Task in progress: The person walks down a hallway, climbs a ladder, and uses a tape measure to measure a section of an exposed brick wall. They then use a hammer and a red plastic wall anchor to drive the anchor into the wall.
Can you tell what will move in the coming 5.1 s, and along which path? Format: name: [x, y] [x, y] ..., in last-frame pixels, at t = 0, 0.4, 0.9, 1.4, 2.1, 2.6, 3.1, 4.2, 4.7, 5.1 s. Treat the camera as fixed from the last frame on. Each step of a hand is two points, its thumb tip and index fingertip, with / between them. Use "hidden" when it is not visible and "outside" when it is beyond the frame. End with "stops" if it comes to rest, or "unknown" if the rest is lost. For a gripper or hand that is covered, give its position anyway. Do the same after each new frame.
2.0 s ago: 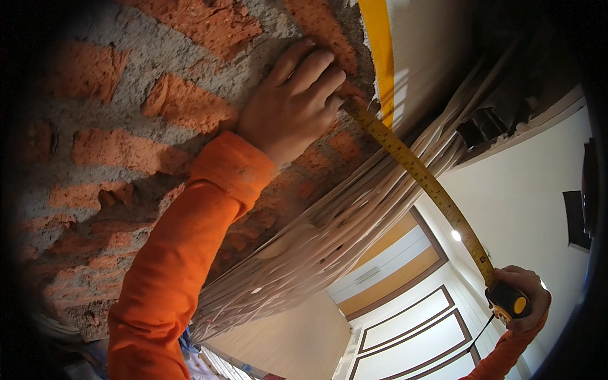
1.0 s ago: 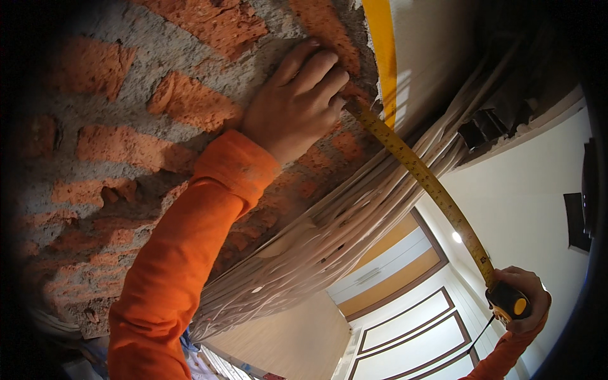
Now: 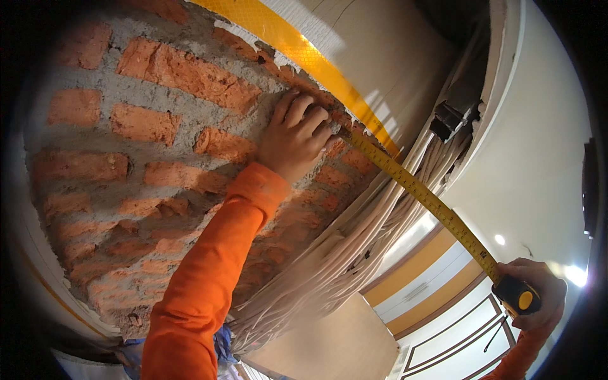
yellow and black tape measure: [516, 294] [524, 306] [530, 300] [559, 265] [559, 276] [559, 279] [554, 290] [547, 304] stops
left hand: [327, 138]/[317, 132] [297, 116]/[287, 118] [290, 110]/[276, 110] [292, 110]/[280, 107] [280, 107]/[277, 105] [290, 108]/[278, 105] [292, 113]/[278, 112] [278, 119]/[278, 120] [274, 122]/[278, 125] [271, 123]/[273, 123]
right hand: [513, 317]/[515, 263] [509, 323]/[520, 268] [512, 305]/[527, 257] [541, 265]/[545, 238] [556, 250]/[556, 241] [557, 251]/[556, 241] [535, 295]/[551, 253] [526, 302]/[542, 245] [529, 298]/[540, 251] [530, 296]/[540, 257]

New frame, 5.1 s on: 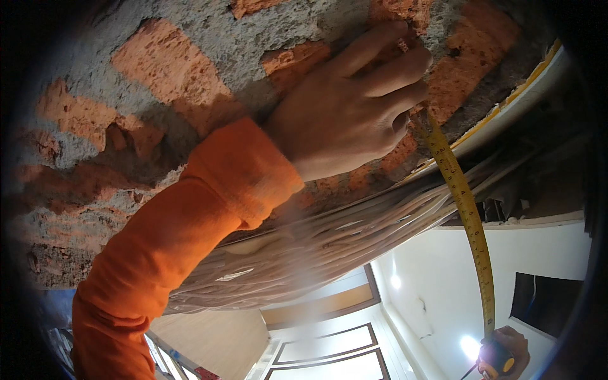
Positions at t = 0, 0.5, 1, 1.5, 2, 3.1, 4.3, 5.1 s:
yellow and black tape measure: [496, 358] [493, 356] [491, 361] [481, 370] outside outside outside outside
left hand: [374, 111]/[378, 114] [380, 117]/[379, 118] [370, 108]/[378, 114] [380, 104]/[384, 105] [395, 113]/[396, 113] [372, 107]/[381, 104] outside/[196, 379] unknown
right hand: [484, 351]/[493, 328] [483, 352]/[489, 332] [482, 341]/[485, 325] [474, 344]/[475, 332] [440, 376]/[440, 369] outside outside outside

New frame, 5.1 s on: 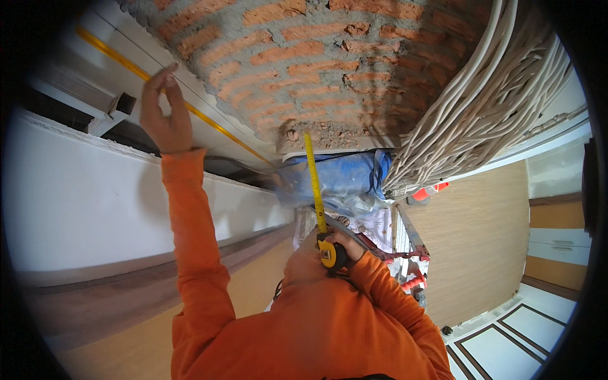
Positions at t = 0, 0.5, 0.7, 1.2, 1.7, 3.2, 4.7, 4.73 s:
yellow and black tape measure: [331, 253] [290, 243] [275, 247] [237, 253] [204, 260] [186, 256] stops
left hand: [171, 80]/[173, 67] [176, 23]/[151, 13] [169, 24]/[149, 15] [165, 28]/[152, 15] [166, 28]/[154, 20] [161, 29]/[159, 24] [138, 30]/[109, 25] [137, 29]/[110, 25]
right hand: [328, 238]/[320, 236] [285, 242]/[284, 229] [267, 242]/[263, 225] [222, 243]/[217, 223] [185, 247]/[190, 231] [171, 240]/[169, 233] stops

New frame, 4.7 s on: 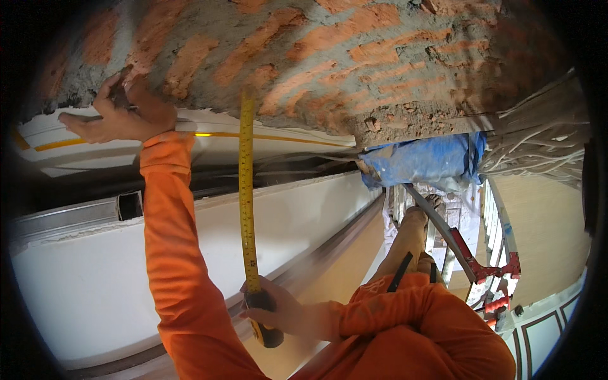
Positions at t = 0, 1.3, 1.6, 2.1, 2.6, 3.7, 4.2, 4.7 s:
yellow and black tape measure: [263, 318] [260, 306] [261, 307] [263, 312] [268, 308] [263, 305] [267, 309] [307, 300]
left hand: [110, 84]/[78, 99] [101, 98]/[85, 94] [98, 99]/[88, 93] [107, 93]/[98, 87] [105, 93]/[99, 88] [114, 91]/[91, 90] [112, 88]/[103, 82] [127, 78]/[125, 75]
right hand: [246, 313]/[244, 294] [247, 309]/[246, 287] [247, 311]/[246, 289] [250, 315]/[249, 293] [255, 313]/[256, 292] [251, 315]/[252, 291] [257, 318]/[257, 294] [295, 301]/[295, 277]

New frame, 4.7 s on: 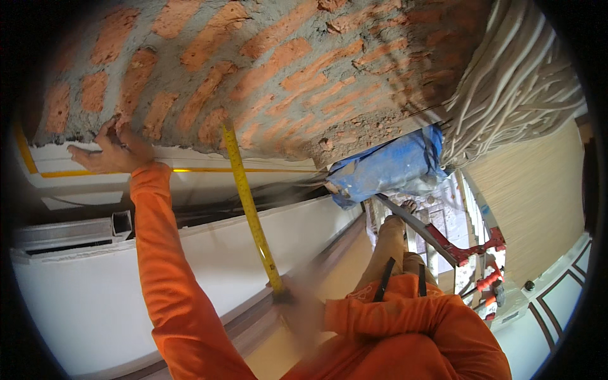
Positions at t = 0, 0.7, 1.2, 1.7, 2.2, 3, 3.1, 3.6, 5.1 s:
yellow and black tape measure: [285, 306] [395, 309] [450, 308] [463, 332] [484, 340] [467, 327] [469, 324] [475, 274] [472, 287]
chisel with red hand guard: [488, 280] [488, 280] [488, 280] [488, 280] [488, 280] [484, 261] [487, 259] [447, 219] [374, 224]
left hand: [115, 123]/[113, 121] [123, 116]/[114, 109] [132, 104]/[112, 105] [145, 94]/[122, 91] [279, 119]/[269, 102] [483, 267]/[482, 256] [488, 264]/[487, 255] [449, 217]/[444, 209] [381, 208]/[380, 209]
right hand: [273, 307]/[270, 287] [392, 297]/[387, 271] [446, 296]/[458, 266] [455, 326]/[465, 296] [479, 339]/[492, 308] [466, 318]/[485, 317] [465, 314]/[486, 311] [463, 267]/[488, 265] [480, 299]/[484, 297]

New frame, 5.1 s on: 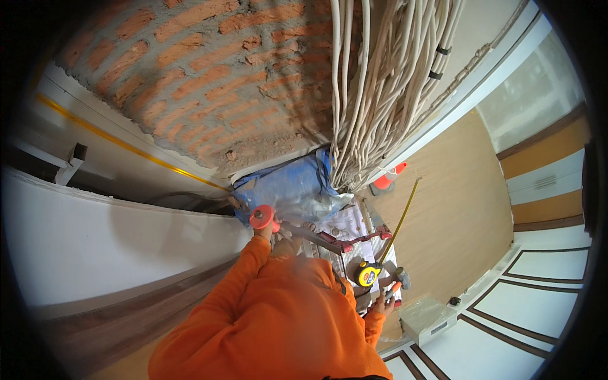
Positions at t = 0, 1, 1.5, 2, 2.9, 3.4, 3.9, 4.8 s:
chisel with red hand guard: [263, 218] [319, 134] [289, 92] stops
sledge hammer with orange and black handle: [394, 289] [358, 219] [342, 174] [311, 121] [303, 87] [301, 70] [302, 75] [304, 91]
left hand: [271, 208]/[270, 210] [329, 127]/[330, 114] [297, 89]/[293, 82] [284, 89]/[282, 86] [295, 90]/[288, 86] [292, 86]/[287, 85] [294, 87]/[287, 83] [286, 91]/[285, 90]
right hand: [383, 293]/[387, 293] [356, 235]/[353, 237] [337, 189]/[337, 192] [309, 139]/[309, 141] [296, 106]/[300, 106] [293, 90]/[294, 95] [296, 94]/[291, 105] [302, 106]/[304, 121]

